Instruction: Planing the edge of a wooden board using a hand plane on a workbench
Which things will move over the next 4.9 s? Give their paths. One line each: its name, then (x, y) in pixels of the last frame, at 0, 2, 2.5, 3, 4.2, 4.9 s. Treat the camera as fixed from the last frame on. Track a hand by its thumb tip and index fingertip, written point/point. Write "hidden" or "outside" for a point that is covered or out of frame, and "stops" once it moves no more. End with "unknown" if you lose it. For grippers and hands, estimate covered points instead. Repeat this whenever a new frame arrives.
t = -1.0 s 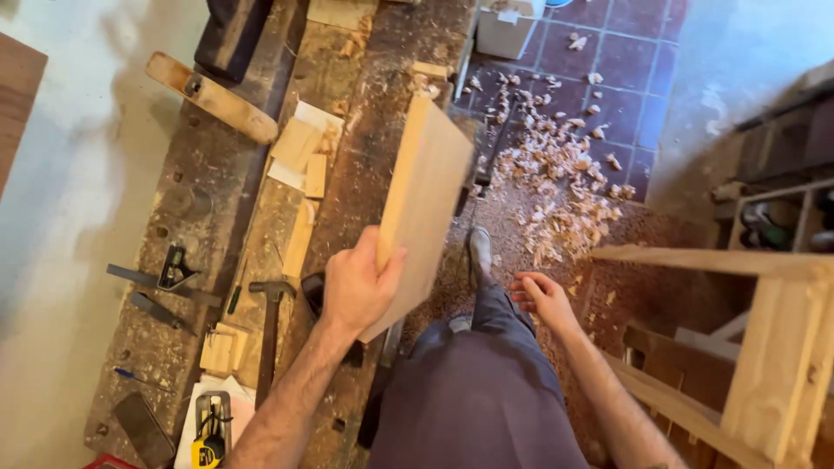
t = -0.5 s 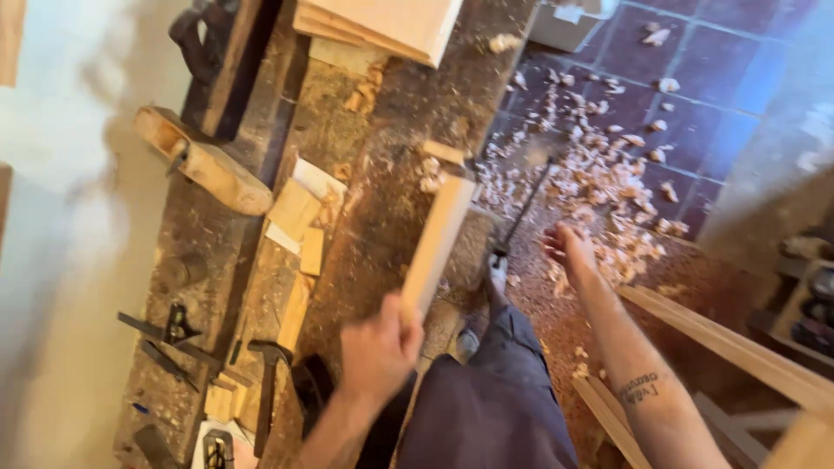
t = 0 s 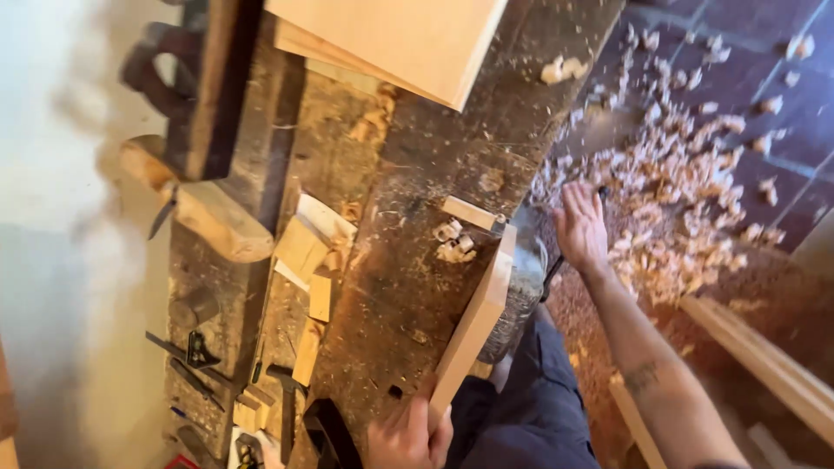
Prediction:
light wooden board: (469, 336) hidden (248, 269) (480, 323) (468, 318) (468, 318)
small black hand plane: (332, 436) (332, 436) (332, 436) (332, 436) outside outside
metal vise handle: (563, 257) (529, 273) (522, 275) hidden hidden hidden
right hand: (556, 208)/(565, 184) (546, 237)/(546, 243) (536, 265)/(536, 266) (635, 431)/(638, 429) outside outside

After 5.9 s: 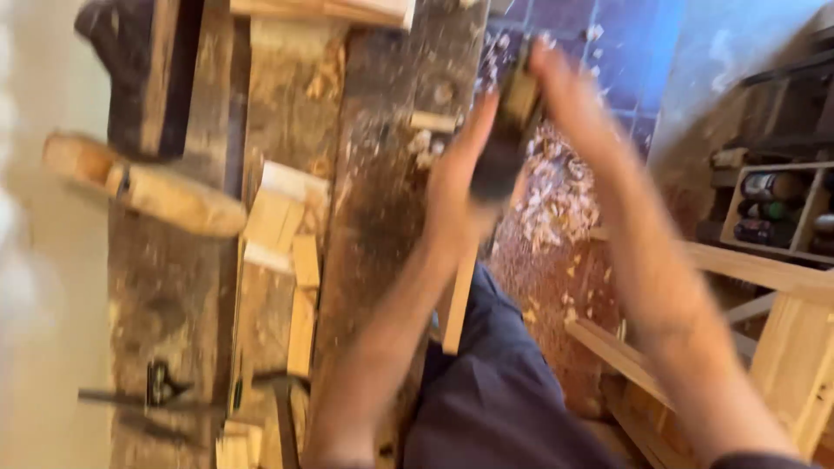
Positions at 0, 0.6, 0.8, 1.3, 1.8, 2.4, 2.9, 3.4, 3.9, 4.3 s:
small black hand plane: (509, 126) (454, 339) (488, 135) (439, 391) (447, 296) outside (439, 193) outside (398, 428) (466, 47)
left hand: (502, 189)/(482, 110) (468, 360)/(441, 302) (504, 179)/(468, 107) (451, 415)/(422, 359) (474, 319)/(436, 251) outside/(395, 422) (485, 231)/(451, 167) outside/(389, 437) (424, 446)/(391, 375) (514, 124)/(473, 47)
right hand: (528, 136)/(528, 128) (483, 274)/(471, 263) (524, 54)/(515, 107) (458, 324)/(455, 325) (473, 194)/(472, 211) (450, 355)/(435, 348) (532, 109)/(506, 117) (432, 382)/(438, 381) (434, 345)/(436, 346) outside/(520, 34)

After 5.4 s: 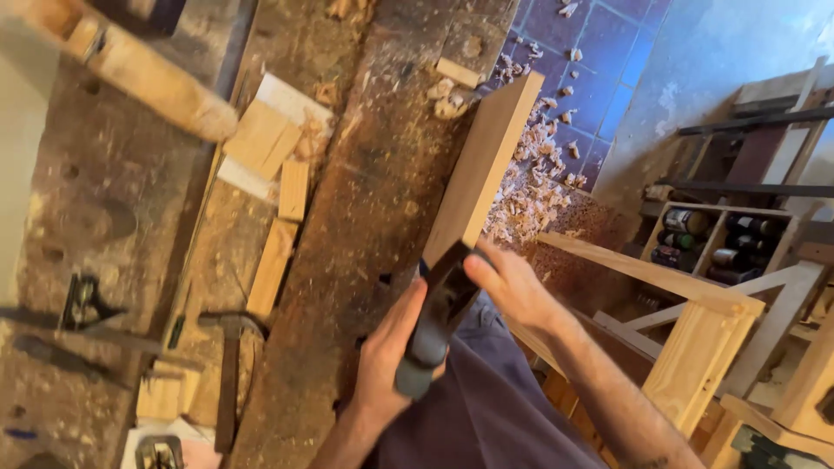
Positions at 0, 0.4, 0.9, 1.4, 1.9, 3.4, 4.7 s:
small black hand plane: (439, 317) (568, 24) (456, 352) (452, 335) (537, 102) (409, 370) (439, 237)
left hand: (440, 354)/(421, 290) (560, 96)/outside (464, 383)/(439, 320) (459, 362)/(432, 308) (540, 159)/(519, 82) (419, 410)/(396, 344) (453, 267)/(436, 207)
right hand: (468, 262)/(457, 266) outside/(574, 17) (485, 277)/(473, 289) (477, 267)/(462, 271) (574, 38)/(555, 89) (445, 320)/(472, 333) (479, 190)/(514, 222)

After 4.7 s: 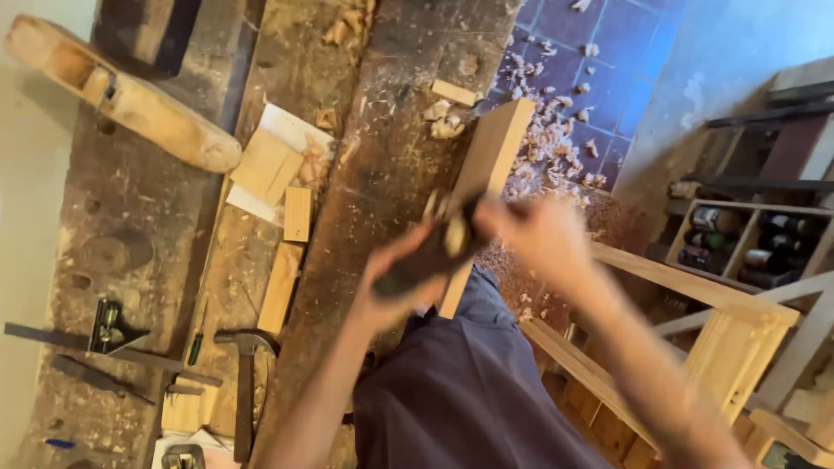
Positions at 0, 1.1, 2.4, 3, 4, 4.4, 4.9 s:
small black hand plane: (437, 250) (537, 26) (594, 87) (523, 316) (538, 273) outside (499, 195)
left hand: (449, 280)/(433, 220) (530, 86)/(514, 7) (566, 162)/(580, 80) (529, 335)/(526, 295) (546, 302)/(533, 249) (636, 81)/outside (494, 251)/(489, 205)
right hand: (475, 204)/(513, 234) outside/(607, 33) (606, 67)/(587, 75) (517, 291)/(507, 245) (546, 234)/(523, 198) outside (513, 214)/(506, 179)

